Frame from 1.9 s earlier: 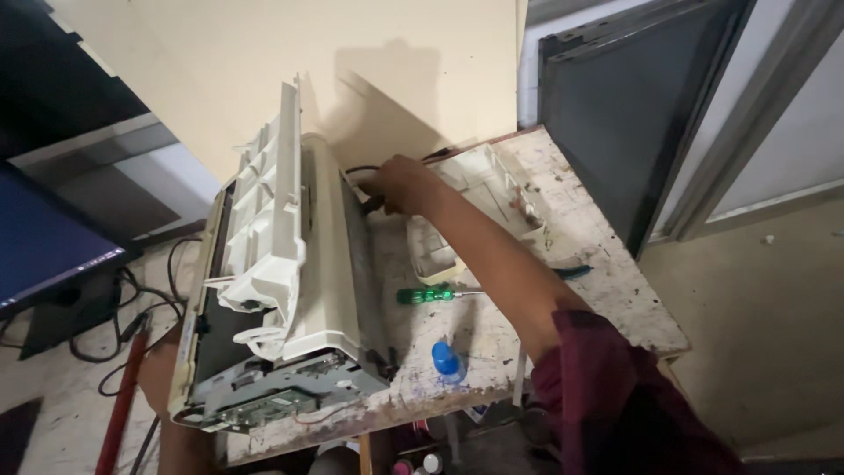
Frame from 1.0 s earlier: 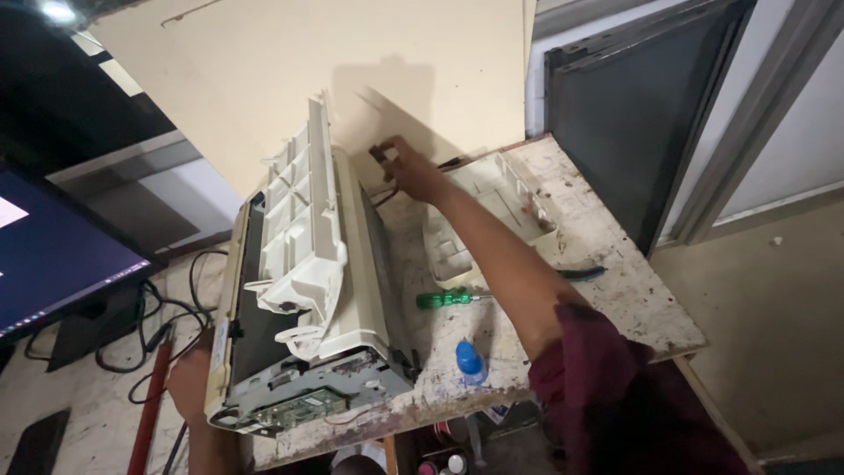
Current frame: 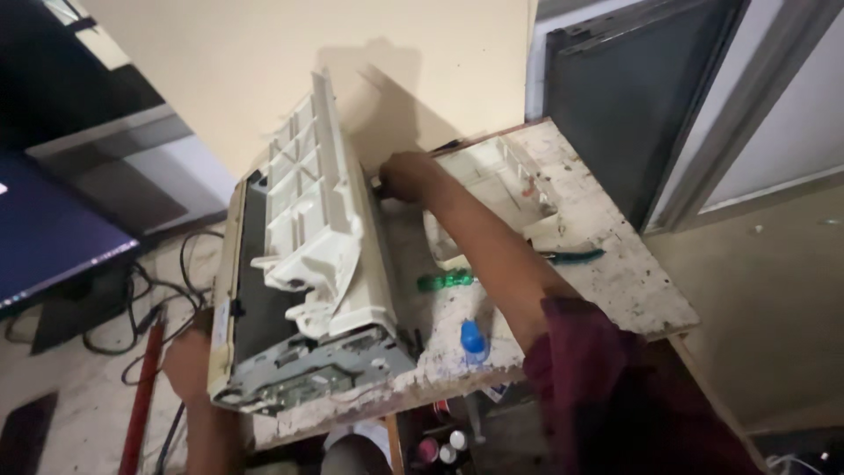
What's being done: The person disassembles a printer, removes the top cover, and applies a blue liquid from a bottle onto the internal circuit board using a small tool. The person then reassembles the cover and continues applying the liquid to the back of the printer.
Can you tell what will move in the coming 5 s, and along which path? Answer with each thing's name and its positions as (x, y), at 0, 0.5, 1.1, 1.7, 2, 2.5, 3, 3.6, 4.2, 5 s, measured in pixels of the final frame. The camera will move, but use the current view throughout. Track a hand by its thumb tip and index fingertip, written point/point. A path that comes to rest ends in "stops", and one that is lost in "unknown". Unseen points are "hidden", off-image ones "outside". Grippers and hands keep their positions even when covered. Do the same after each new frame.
beige laser printer: (310, 277) (316, 270) (312, 276) (301, 284) (299, 277) (348, 265) (339, 263) (292, 322) (247, 353) (284, 314)
left hand: (235, 323)/(220, 317) (219, 317)/(216, 315) (229, 325)/(222, 315) (241, 327)/(223, 321) (231, 318)/(223, 313) (240, 257)/(248, 219) (200, 256)/(214, 215) (222, 285)/(239, 245) (178, 354)/(198, 293) (172, 355)/(204, 293)
right hand: (380, 194)/(392, 189) (376, 191)/(377, 181) (383, 186)/(383, 184) (375, 188)/(365, 147) (373, 198)/(383, 195) (376, 171)/(384, 169) (389, 161)/(397, 152) (329, 310)/(351, 221) (196, 432)/(179, 405) (310, 460)/(299, 363)

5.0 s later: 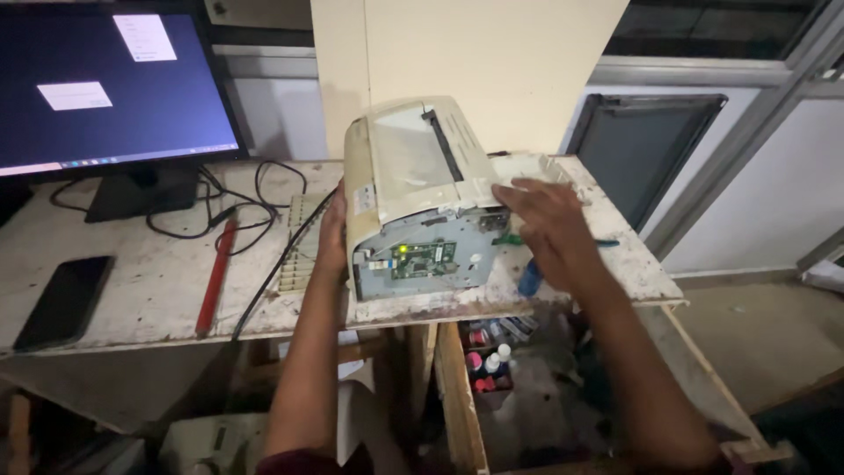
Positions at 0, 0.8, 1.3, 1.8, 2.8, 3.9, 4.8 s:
right hand: (523, 220)/(498, 185) (533, 228)/(514, 177) (538, 228)/(512, 180) (539, 231)/(505, 184) (538, 232)/(504, 186) (532, 232)/(504, 186) (534, 258)/(527, 249)

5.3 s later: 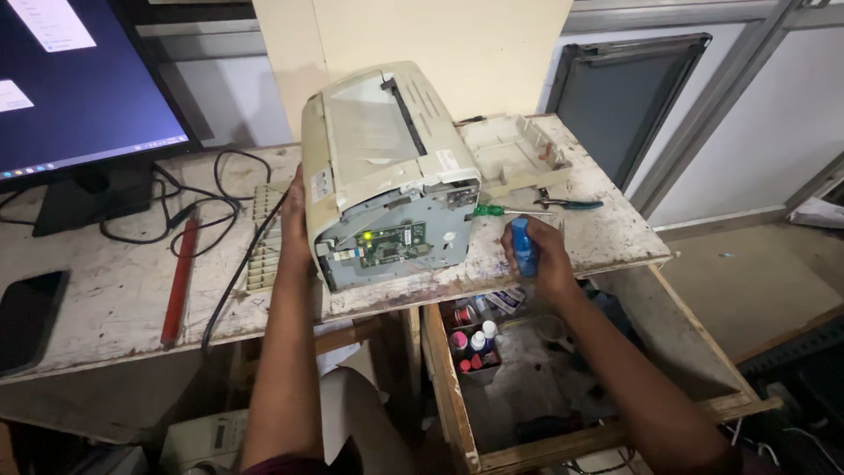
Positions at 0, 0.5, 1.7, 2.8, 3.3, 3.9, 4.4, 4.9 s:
small blue bottle: (524, 248) (522, 241) (453, 170) (447, 168) (441, 170) (441, 170) (476, 163) (481, 169)
left hand: (294, 190)/(314, 158) (291, 186)/(317, 155) (293, 190)/(308, 159) (294, 187)/(310, 159) (292, 187)/(312, 156) (293, 188)/(309, 156) (334, 218)/(333, 197) (329, 215)/(320, 194)
right hand: (533, 221)/(512, 239) (519, 227)/(525, 218) (476, 176)/(440, 166) (477, 159)/(436, 167) (466, 161)/(429, 169) (470, 170)/(432, 166) (477, 178)/(467, 146) (475, 185)/(474, 148)

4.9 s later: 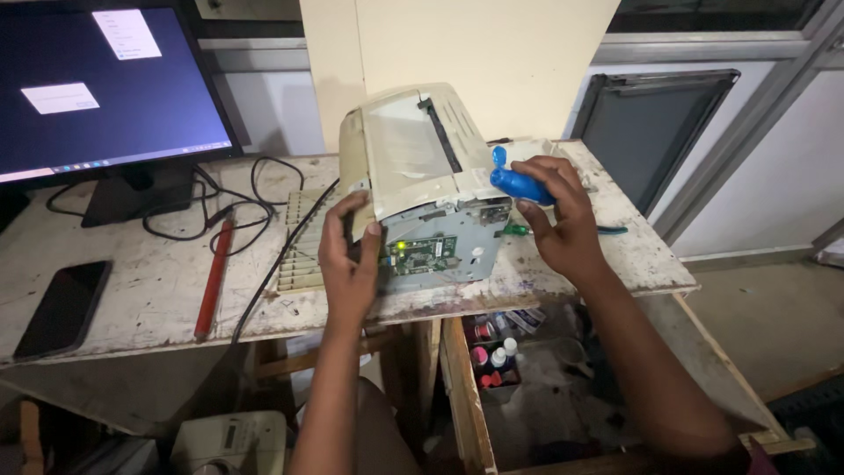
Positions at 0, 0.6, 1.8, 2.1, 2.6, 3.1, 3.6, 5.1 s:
small blue bottle: (522, 186) (518, 187) (497, 187) (497, 187) (491, 188) stops
right hand: (515, 201)/(516, 166) (519, 199)/(515, 168) (519, 189)/(505, 173) (515, 188)/(502, 170) (513, 188)/(499, 175) (512, 186)/(491, 174) (513, 183)/(492, 173) (515, 176)/(491, 173)

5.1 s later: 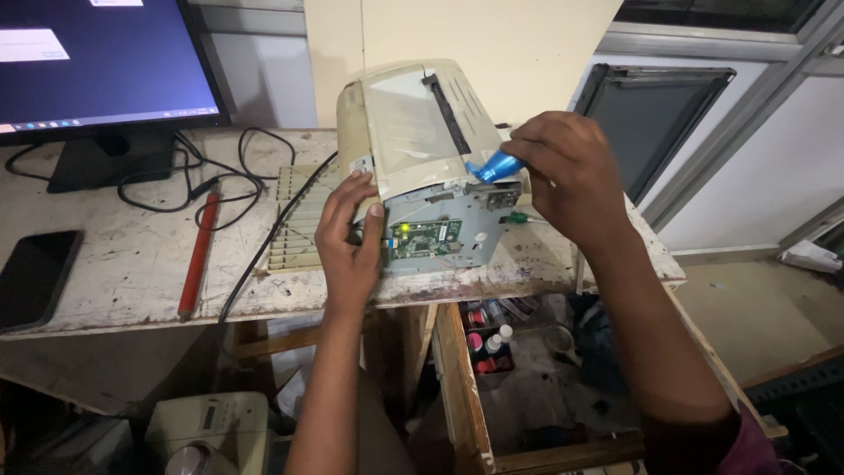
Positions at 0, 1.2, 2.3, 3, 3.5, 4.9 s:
right hand: (530, 158)/(507, 152) (525, 153)/(505, 150) (519, 153)/(499, 152) (526, 151)/(501, 152) (531, 153)/(503, 153) (505, 163)/(494, 153)

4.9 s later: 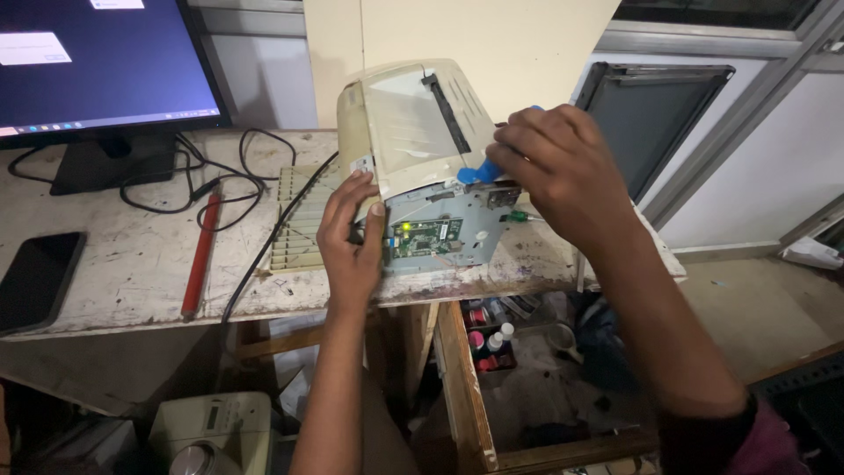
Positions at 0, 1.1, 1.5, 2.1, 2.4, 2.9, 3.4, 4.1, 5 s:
small blue bottle: (492, 168) (563, 210) (531, 226) (526, 232) stops
left hand: (376, 204)/(378, 188) (376, 201)/(372, 186) (375, 201)/(373, 179) (374, 199)/(374, 179) (370, 204)/(370, 189) (371, 206)/(369, 189) (372, 207)/(372, 193) (372, 206)/(372, 191) (335, 230)/(371, 194)
right hand: (504, 162)/(492, 152) (548, 231)/(569, 203) (522, 244)/(538, 216) (515, 248)/(531, 217) (513, 251)/(530, 219) (506, 257)/(534, 211) (506, 264)/(536, 214) stops

